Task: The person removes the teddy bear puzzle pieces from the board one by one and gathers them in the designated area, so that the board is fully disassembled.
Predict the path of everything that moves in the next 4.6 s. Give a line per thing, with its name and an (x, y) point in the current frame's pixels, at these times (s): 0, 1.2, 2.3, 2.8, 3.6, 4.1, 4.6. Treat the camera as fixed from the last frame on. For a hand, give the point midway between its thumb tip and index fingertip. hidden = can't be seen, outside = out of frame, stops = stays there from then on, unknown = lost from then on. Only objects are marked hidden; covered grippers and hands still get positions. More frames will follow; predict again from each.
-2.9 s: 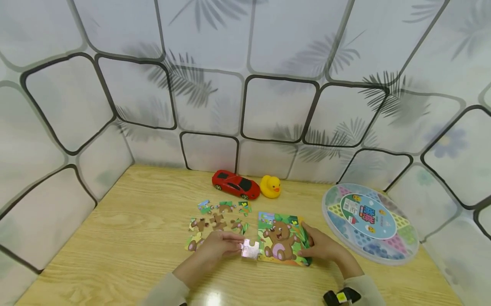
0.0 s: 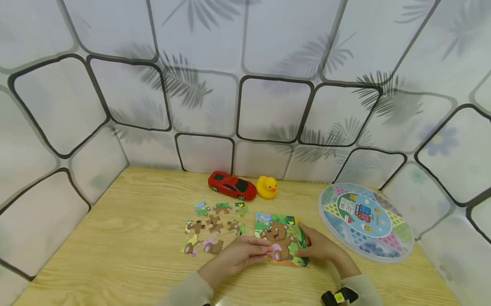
left hand: (269, 247) (286, 253) (286, 250) (288, 247) (295, 246) (294, 247) (287, 247)

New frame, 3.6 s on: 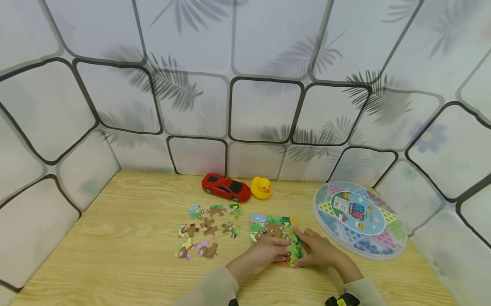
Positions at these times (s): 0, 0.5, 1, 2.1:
green leaf puzzle piece: (294, 253) (294, 252) (290, 253) (239, 250)
left hand: (290, 246) (289, 248) (282, 248) (234, 244)

